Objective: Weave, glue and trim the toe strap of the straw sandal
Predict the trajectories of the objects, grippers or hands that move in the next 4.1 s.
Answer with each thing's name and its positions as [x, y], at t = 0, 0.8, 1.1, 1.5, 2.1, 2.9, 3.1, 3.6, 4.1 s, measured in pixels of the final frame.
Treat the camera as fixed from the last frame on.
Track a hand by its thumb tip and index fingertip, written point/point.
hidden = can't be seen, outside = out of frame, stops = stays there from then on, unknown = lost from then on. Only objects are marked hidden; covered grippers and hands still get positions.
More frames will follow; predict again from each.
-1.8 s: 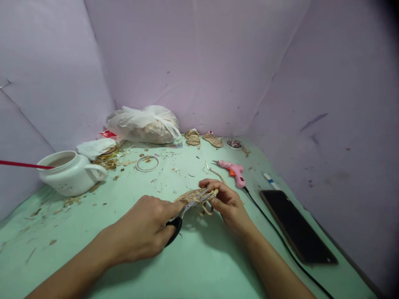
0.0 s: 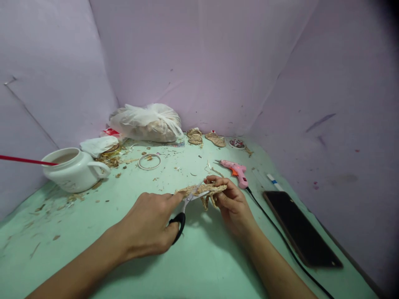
black-handled scissors: [184, 208] [181, 207] [182, 209] [182, 210] [182, 210] [179, 213] [180, 211] [161, 174] hidden
woven straw sandal: [202, 192] [202, 192] [200, 194] [199, 195] [199, 195] [199, 196] [199, 196] [199, 194] [196, 182]
left hand: [176, 219]/[189, 203] [173, 217]/[187, 201] [175, 221]/[188, 209] [172, 222]/[189, 209] [171, 223]/[192, 194] [169, 223]/[189, 187] [170, 223]/[192, 190] [172, 183]/[167, 180] unknown
right hand: [216, 192]/[217, 188] [214, 192]/[215, 189] [212, 193]/[212, 190] [212, 192]/[213, 190] [211, 195]/[210, 193] [211, 195]/[210, 193] [212, 194]/[212, 192] [216, 190]/[217, 185] [227, 180]/[224, 177]

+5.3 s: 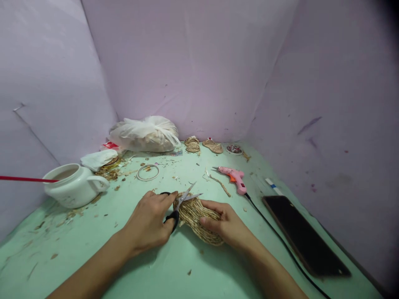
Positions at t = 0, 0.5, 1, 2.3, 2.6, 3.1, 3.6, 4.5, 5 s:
black-handled scissors: [178, 207] [175, 205] [166, 187] [177, 202] [177, 200] [184, 211] [188, 216] [190, 214] [176, 197]
woven straw sandal: [199, 220] [199, 217] [204, 207] [188, 229] [190, 224] [199, 211] [199, 212] [199, 210] [203, 214]
left hand: [169, 218]/[181, 196] [164, 216]/[180, 204] [164, 199]/[168, 186] [178, 224]/[182, 206] [179, 216]/[181, 202] [176, 221]/[185, 208] [179, 226]/[188, 210] [181, 226]/[188, 213] [171, 210]/[177, 194]
right hand: [198, 220]/[188, 204] [198, 220]/[189, 203] [204, 208]/[201, 202] [201, 215]/[199, 201] [200, 214]/[200, 199] [208, 201]/[212, 194] [207, 201]/[213, 190] [206, 203]/[214, 191] [212, 197]/[216, 188]

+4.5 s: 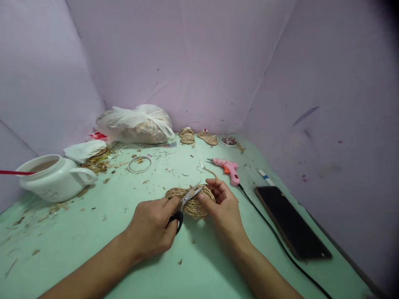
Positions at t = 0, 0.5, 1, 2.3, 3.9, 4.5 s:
black-handled scissors: [182, 206] [168, 189] [180, 204] [172, 197] [142, 183] [165, 200]
woven straw sandal: [191, 202] [195, 206] [192, 210] [191, 208] [181, 179] [204, 199]
left hand: [172, 218]/[180, 205] [162, 202]/[169, 186] [171, 216]/[181, 193] [182, 212]/[177, 196] [157, 185]/[153, 181] [168, 206]/[174, 202]
right hand: [198, 194]/[207, 182] [205, 188]/[210, 180] [197, 195]/[203, 185] [205, 188]/[211, 177] [213, 183]/[213, 181] [200, 205]/[208, 170]

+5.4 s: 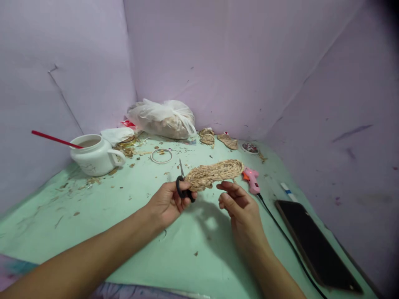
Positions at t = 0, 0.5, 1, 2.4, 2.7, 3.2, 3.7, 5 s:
black-handled scissors: [183, 181] [187, 186] [181, 178] [156, 175] stops
woven straw sandal: [214, 174] [217, 185] [219, 187] [197, 214] [196, 216] [199, 208] [197, 216] [195, 215]
left hand: [189, 187]/[186, 183] [195, 193]/[192, 189] [189, 182]/[188, 183] [190, 194]/[191, 199] [189, 181]/[190, 186] [191, 188]/[189, 182] [193, 194]/[193, 194] [185, 202]/[193, 196]
right hand: [223, 192]/[224, 185] [218, 191]/[221, 190] [220, 192]/[219, 188] [196, 211]/[194, 205] [194, 212]/[193, 207] [198, 203]/[196, 199] [206, 202]/[204, 199] [208, 199]/[206, 191]

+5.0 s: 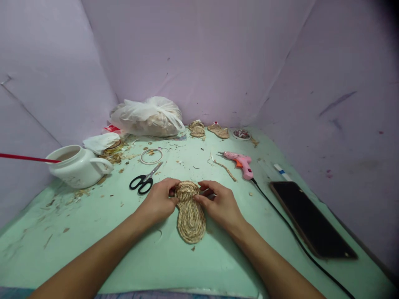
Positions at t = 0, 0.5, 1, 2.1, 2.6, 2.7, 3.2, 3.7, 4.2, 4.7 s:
woven straw sandal: [190, 212] [189, 212] [189, 213] [186, 213] [186, 214] [186, 214] [186, 214] [187, 212] [189, 210] [192, 199]
left hand: [178, 200]/[185, 193] [182, 200]/[187, 189] [186, 190]/[188, 188] [177, 186]/[180, 182] [183, 187]/[186, 186] [183, 187]/[186, 186] [183, 189]/[185, 186] [183, 189]/[186, 186] [185, 188]/[182, 183] [182, 183]/[179, 178]
right hand: [200, 193]/[198, 186] [196, 194]/[196, 181] [190, 189]/[187, 185] [187, 189]/[186, 187] [184, 188]/[185, 185] [185, 189]/[185, 184] [186, 188]/[185, 184] [207, 176]/[203, 174] [204, 195]/[202, 193] [195, 203]/[198, 205]

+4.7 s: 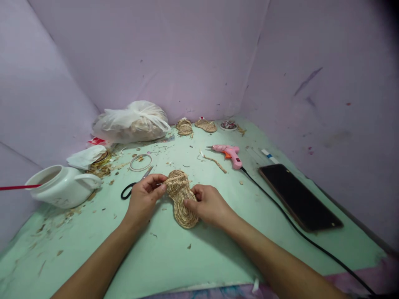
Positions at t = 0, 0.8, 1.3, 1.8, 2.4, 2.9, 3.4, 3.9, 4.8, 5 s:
black-handled scissors: [135, 184] [135, 184] [135, 184] hidden hidden [137, 185] [139, 183] [142, 173] [174, 189] [174, 188]
woven straw sandal: [182, 199] [182, 199] [180, 197] [190, 179] [167, 204] [181, 201] [190, 188] [198, 185] [194, 191] [196, 189]
left hand: [169, 186]/[167, 181] [161, 183]/[162, 177] [161, 184]/[163, 183] [150, 175]/[151, 179] [152, 183]/[156, 172] [131, 190]/[132, 188] [130, 195]/[137, 189] [144, 173]/[152, 172] [170, 202]/[173, 181] [170, 202]/[173, 182]
right hand: [186, 202]/[190, 204] [181, 196]/[183, 199] [180, 194]/[183, 196] [199, 182]/[193, 178] [184, 197]/[178, 197] [177, 197]/[180, 196] [186, 185]/[188, 184] [194, 178]/[195, 178] [187, 185]/[188, 182] [189, 183]/[191, 182]

